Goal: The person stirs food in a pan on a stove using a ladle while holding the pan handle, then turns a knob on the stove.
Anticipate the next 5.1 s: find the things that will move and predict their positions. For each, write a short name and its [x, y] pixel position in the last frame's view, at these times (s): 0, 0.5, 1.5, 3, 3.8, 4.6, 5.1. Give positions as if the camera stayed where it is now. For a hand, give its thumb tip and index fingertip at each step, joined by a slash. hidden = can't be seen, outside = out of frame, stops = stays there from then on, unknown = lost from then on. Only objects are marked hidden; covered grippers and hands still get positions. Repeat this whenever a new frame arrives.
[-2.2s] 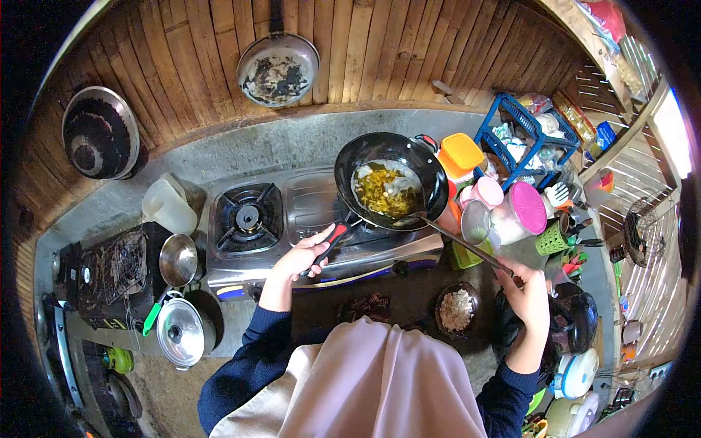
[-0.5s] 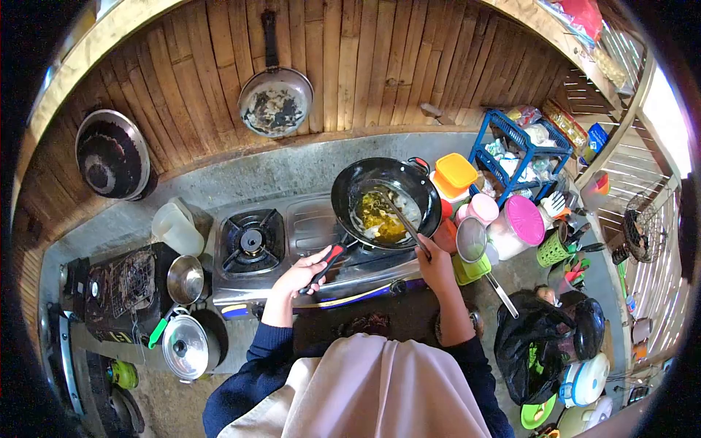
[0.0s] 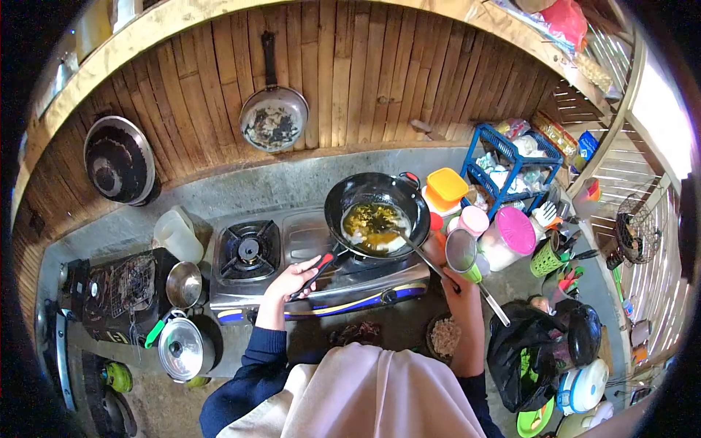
long-handled metal ladle: [424, 256] [430, 256] [396, 226] [387, 228] [413, 245] [424, 258] [405, 239]
left hand: [316, 271]/[321, 256] [305, 276]/[310, 270] [314, 287]/[308, 267] stops
right hand: [444, 281]/[446, 270] [455, 276]/[457, 269] [415, 253]/[415, 240] [409, 255]/[408, 245] [438, 274]/[436, 264] [455, 280]/[454, 274] [427, 268]/[427, 256]

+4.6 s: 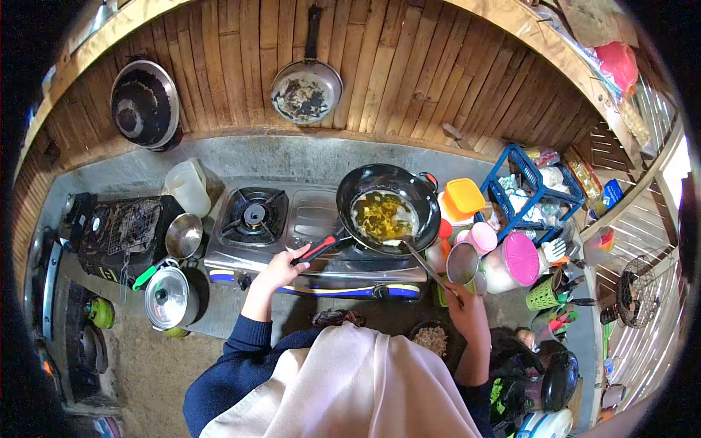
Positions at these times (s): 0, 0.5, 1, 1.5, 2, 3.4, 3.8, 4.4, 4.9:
long-handled metal ladle: [423, 263] [409, 239] [406, 229] [421, 258] [430, 267] [420, 240] [438, 259] [431, 255] [415, 230]
right hand: [448, 293]/[448, 287] [424, 274]/[427, 262] [419, 262]/[422, 249] [447, 285]/[449, 278] [464, 291]/[464, 287] [446, 269]/[446, 260] [471, 287]/[471, 279] [461, 280]/[461, 274] [438, 256]/[439, 249]

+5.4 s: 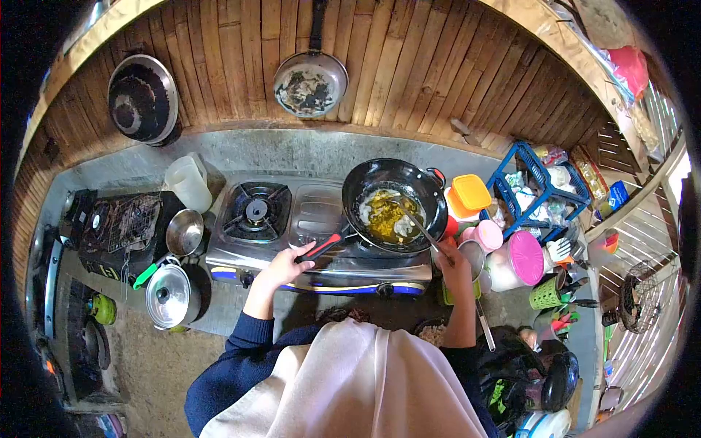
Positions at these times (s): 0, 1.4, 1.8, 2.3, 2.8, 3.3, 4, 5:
long-handled metal ladle: [421, 228] [439, 266] [421, 251] [416, 227] [435, 248] [441, 260] [445, 267] [420, 252]
right hand: [439, 254]/[441, 247] [470, 296]/[470, 290] [444, 278]/[445, 269] [434, 260]/[434, 250] [458, 281]/[458, 271] [470, 288]/[471, 280] [478, 298]/[479, 288] [446, 282]/[448, 272]

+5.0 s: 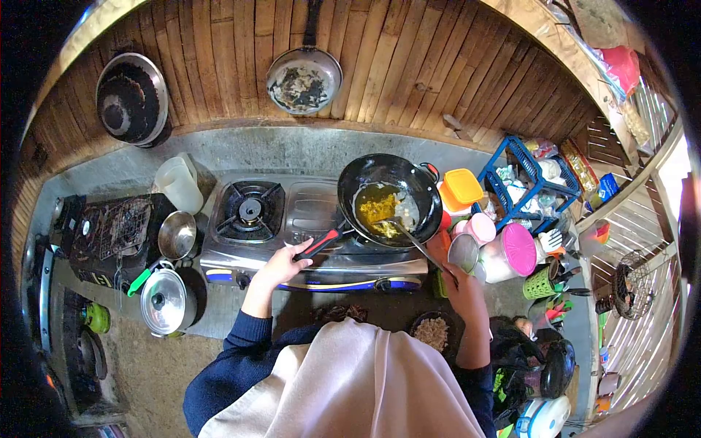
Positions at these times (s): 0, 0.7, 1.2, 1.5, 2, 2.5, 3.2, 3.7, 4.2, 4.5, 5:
long-handled metal ladle: [419, 246] [409, 211] [425, 237] [438, 251] [446, 257] [431, 249] [419, 221] [435, 239] [444, 256] [451, 261] [439, 259]
right hand: [446, 275]/[447, 266] [426, 239]/[428, 231] [448, 264]/[448, 255] [467, 276]/[466, 269] [481, 283]/[480, 273] [463, 273]/[461, 265] [439, 244]/[438, 236] [462, 267]/[462, 259] [477, 280]/[477, 272] [484, 285]/[481, 278] [470, 283]/[469, 275]

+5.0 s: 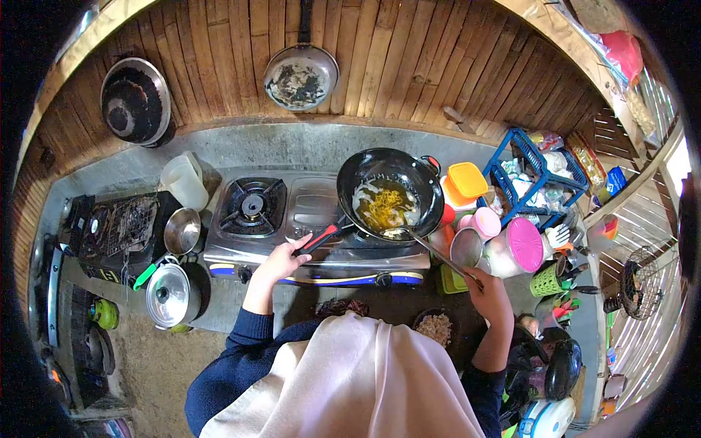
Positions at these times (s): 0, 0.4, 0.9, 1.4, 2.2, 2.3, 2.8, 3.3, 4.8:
long-handled metal ladle: [436, 253] [416, 238] [410, 215] [425, 241] [442, 255] [440, 253] [432, 241] [414, 217] [419, 233]
left hand: [310, 260]/[311, 235] [309, 259]/[310, 235] [309, 259]/[311, 235] [309, 259]/[310, 235] [309, 258]/[311, 235] [309, 258]/[311, 234] [309, 258]/[311, 234] [309, 251]/[309, 236] [305, 247]/[305, 247]
right hand: [468, 278]/[468, 270] [443, 262]/[441, 254] [432, 242]/[431, 233] [452, 267]/[450, 258] [478, 281]/[477, 273] [475, 280]/[474, 272] [458, 264]/[458, 256] [428, 249]/[429, 235] [434, 268]/[435, 259]

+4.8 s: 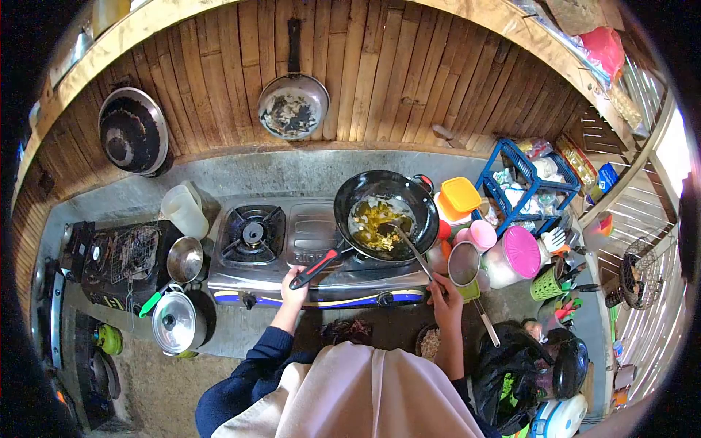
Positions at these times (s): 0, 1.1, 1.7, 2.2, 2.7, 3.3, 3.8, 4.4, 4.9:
long-handled metal ladle: [415, 252] [412, 249] [431, 268] [409, 247] [423, 244] [437, 266] [446, 272] [435, 267] [415, 248]
left hand: [307, 272]/[306, 272] [326, 268]/[323, 265] stops
right hand: [432, 284]/[433, 275] [435, 277]/[438, 267] [467, 292]/[465, 288] [437, 270]/[437, 261] [445, 266]/[445, 258] [476, 293]/[474, 285] [485, 293]/[483, 287] [467, 287]/[467, 280] [443, 269]/[444, 260]

